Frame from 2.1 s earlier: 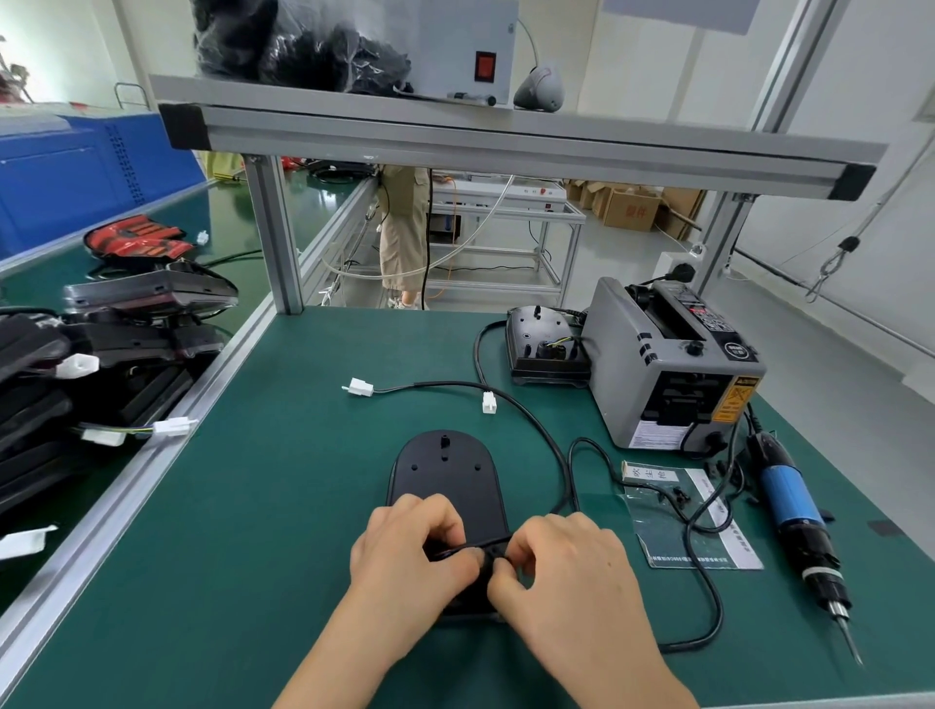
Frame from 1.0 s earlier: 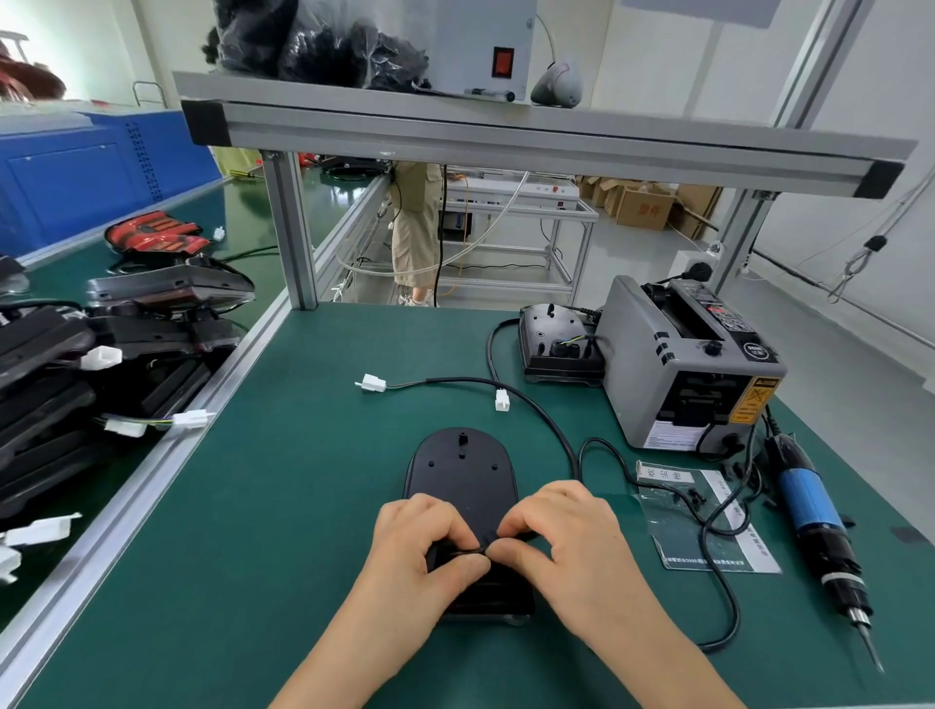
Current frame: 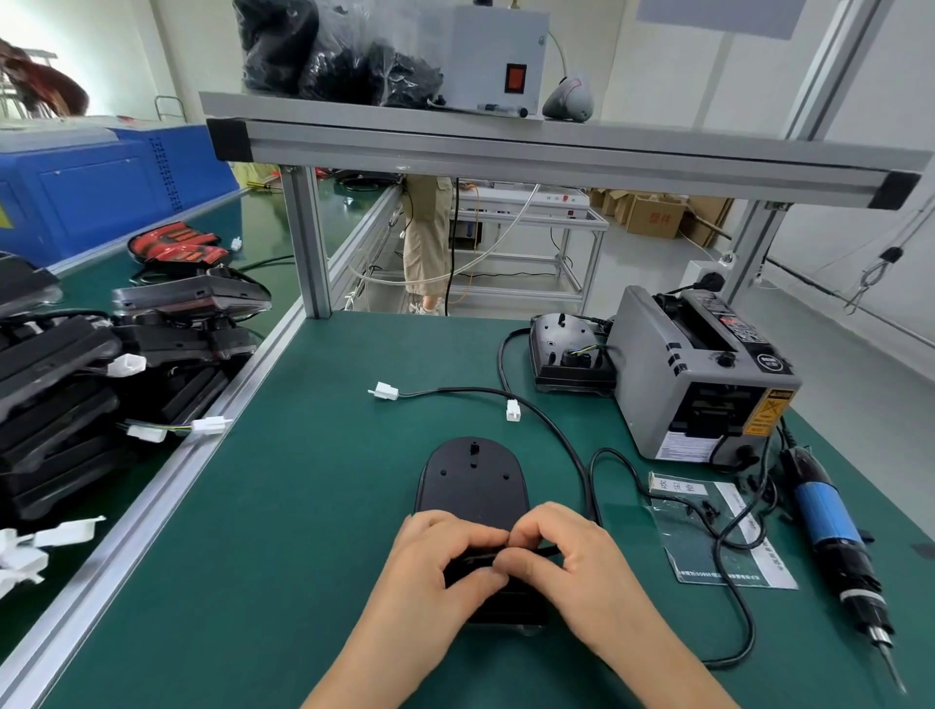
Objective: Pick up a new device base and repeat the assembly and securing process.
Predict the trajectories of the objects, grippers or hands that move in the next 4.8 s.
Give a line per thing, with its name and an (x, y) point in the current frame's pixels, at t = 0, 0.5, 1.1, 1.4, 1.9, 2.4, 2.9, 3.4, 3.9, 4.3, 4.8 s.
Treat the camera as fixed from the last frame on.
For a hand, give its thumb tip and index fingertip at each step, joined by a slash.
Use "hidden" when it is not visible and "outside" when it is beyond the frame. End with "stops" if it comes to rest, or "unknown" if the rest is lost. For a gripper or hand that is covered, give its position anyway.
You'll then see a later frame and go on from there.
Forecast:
black plastic device base: (476, 516) (480, 521) (485, 528) stops
left hand: (505, 573)/(519, 534) (502, 569)/(508, 544) (492, 543)/(489, 564) (492, 543)/(476, 581) (496, 546)/(481, 584) (495, 544)/(470, 582) (496, 544)/(479, 585) (492, 542)/(489, 574) (490, 545)/(490, 568) (486, 544)/(488, 573) (486, 554)/(489, 576)
right hand: (496, 560)/(508, 554) (505, 556)/(506, 565) (507, 571)/(509, 568) (506, 568)/(509, 570) (647, 487)/(643, 490) (686, 494)/(673, 480) (698, 476)/(699, 484) (502, 553)/(516, 556) (492, 550)/(507, 561) stops

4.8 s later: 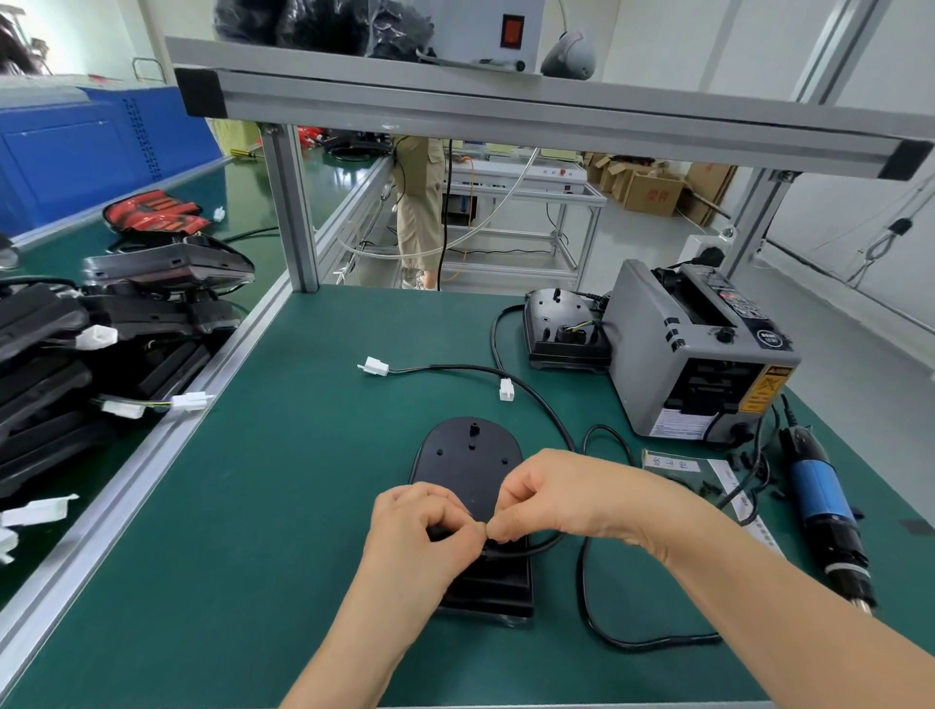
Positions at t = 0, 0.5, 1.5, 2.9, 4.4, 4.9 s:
left hand: (476, 532)/(478, 554) (478, 527)/(484, 543) (503, 562)/(490, 565) (462, 565)/(473, 563) (487, 560)/(454, 565) (475, 553)/(484, 543)
right hand: (477, 528)/(497, 534) (478, 530)/(488, 538) (485, 534)/(491, 547) stops

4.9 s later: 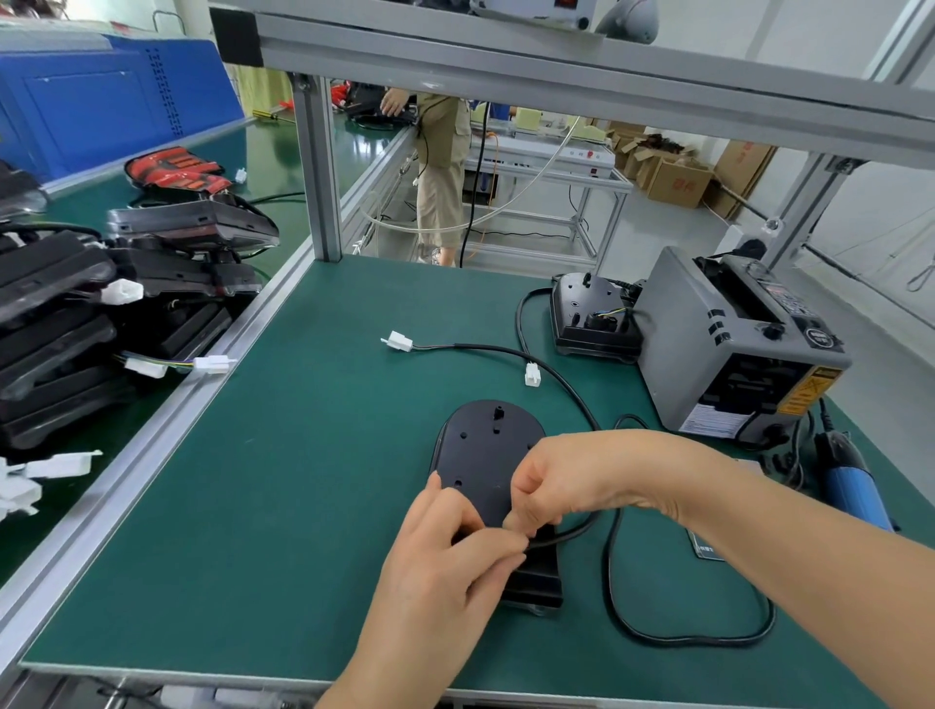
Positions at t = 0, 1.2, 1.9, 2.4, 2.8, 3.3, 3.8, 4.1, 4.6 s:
blue and black electric screwdriver: (859, 506) (859, 506) (859, 506) (859, 506) (859, 506) (859, 506) (874, 529) (909, 482) (746, 386)
black cable with white connector: (558, 377) (569, 381) (573, 382) (573, 381) (578, 384) (578, 386) (574, 385) (571, 384) (566, 380)
left hand: (505, 539)/(514, 529) (498, 540)/(505, 536) (502, 542)/(519, 531) (512, 545)/(515, 539) (507, 539)/(499, 535) stops
right hand: (497, 525)/(522, 533) (508, 531)/(511, 521) (522, 546)/(533, 541) (528, 550)/(536, 544) (541, 534)/(544, 531) (864, 496)/(862, 491) (820, 516)/(856, 517) (851, 430)/(837, 457) (750, 317)/(721, 337)

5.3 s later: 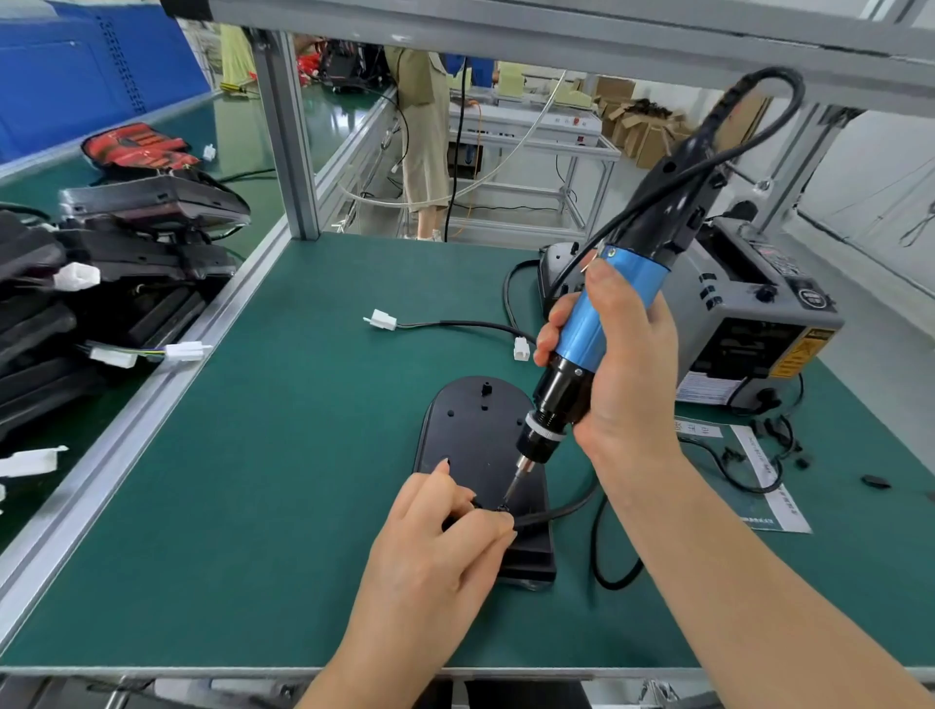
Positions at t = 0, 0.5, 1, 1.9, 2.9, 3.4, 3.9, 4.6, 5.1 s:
blue and black electric screwdriver: (605, 303) (581, 306) (560, 317) (787, 309) (886, 496) (857, 492) (855, 486) (852, 483) outside
black cable with white connector: (514, 330) (491, 327) (473, 325) (558, 354) (566, 357) stops
left hand: (492, 517)/(493, 514) (491, 520)/(491, 516) (482, 525)/(486, 521) (493, 520)/(493, 524) (506, 545)/(499, 512) (507, 547)/(502, 516) (543, 545)/(509, 517) (513, 539)/(510, 496) (521, 541)/(513, 501)
right hand: (583, 268)/(582, 283) (542, 269)/(546, 281) (514, 288)/(518, 294) (706, 263)/(709, 271) (825, 438)/(866, 480) (796, 438)/(866, 449) (806, 450)/(871, 457) (809, 454)/(874, 441) (608, 507)/(609, 491)

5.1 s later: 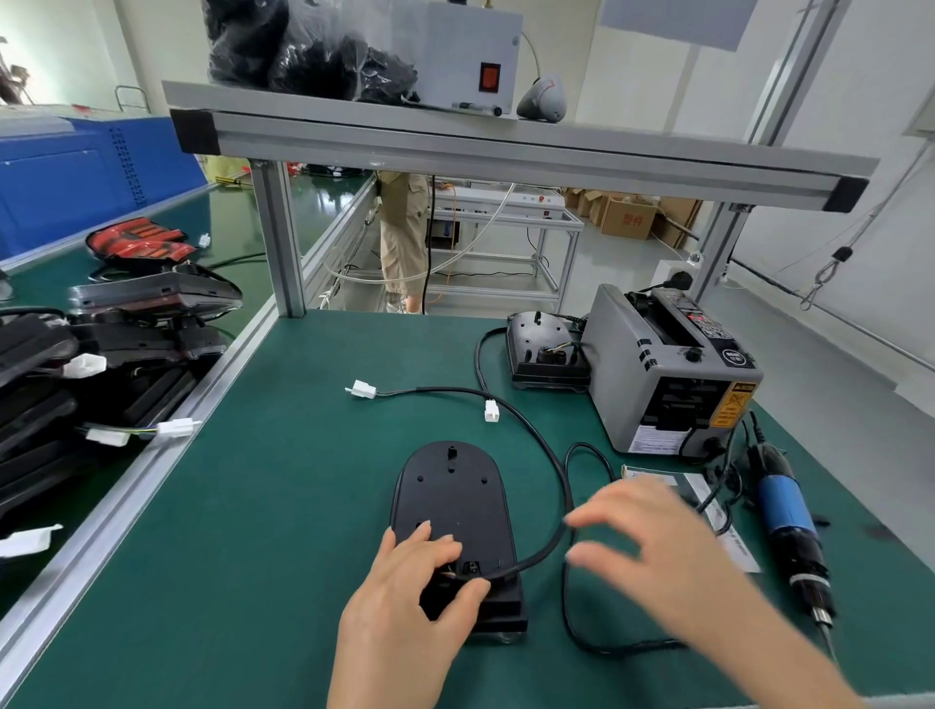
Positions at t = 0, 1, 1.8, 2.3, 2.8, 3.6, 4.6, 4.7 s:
small piece of black tape: hidden hidden (690, 404) (690, 401) (657, 423) (417, 520) stops
left hand: (488, 592)/(479, 554) (467, 604)/(470, 554) (470, 600)/(473, 555) (472, 599)/(475, 554) (468, 582)/(470, 547) (396, 528)/(402, 478) (398, 526)/(404, 482) (406, 518)/(405, 484)
right hand: (562, 554)/(563, 539) (655, 440)/(644, 429) (690, 397)/(685, 407) (691, 400)/(691, 404) (664, 420)/(668, 438) (411, 512)/(419, 518) (415, 506)/(430, 519) (415, 506)/(430, 519)

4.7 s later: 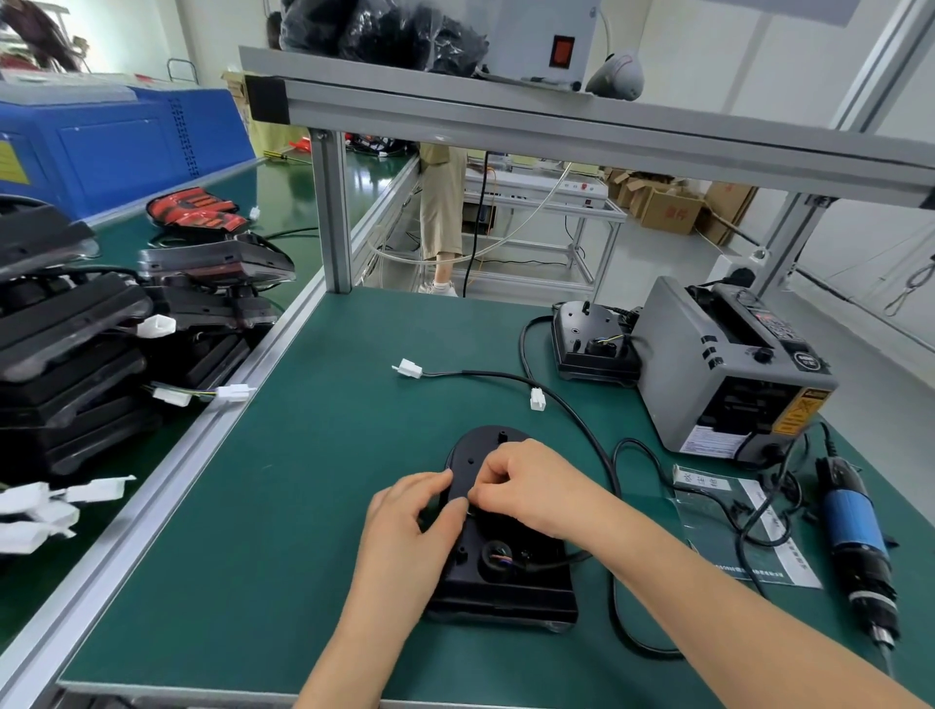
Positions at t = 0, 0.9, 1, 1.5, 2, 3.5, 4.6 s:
black plastic device base: (501, 531) (500, 527) (500, 524) (500, 523) (499, 525) (504, 527) (556, 517)
black cable with white connector: (564, 402) (564, 402) (564, 402) (564, 402) (564, 402) (564, 402) (524, 384)
small piece of black tape: (470, 506) (472, 509) (472, 509) (472, 509) (472, 509) (472, 509) (522, 500)
left hand: (457, 498)/(457, 465) (460, 492)/(455, 470) (453, 484)/(453, 465) (475, 496)/(460, 454) (455, 480)/(455, 450) (459, 526)/(444, 524) (443, 388)/(436, 358)
right hand: (465, 488)/(482, 502) (501, 474)/(493, 480) (521, 482)/(498, 475) (518, 508)/(499, 474) (525, 505)/(499, 472) (563, 540)/(588, 490) (588, 506)/(562, 485)

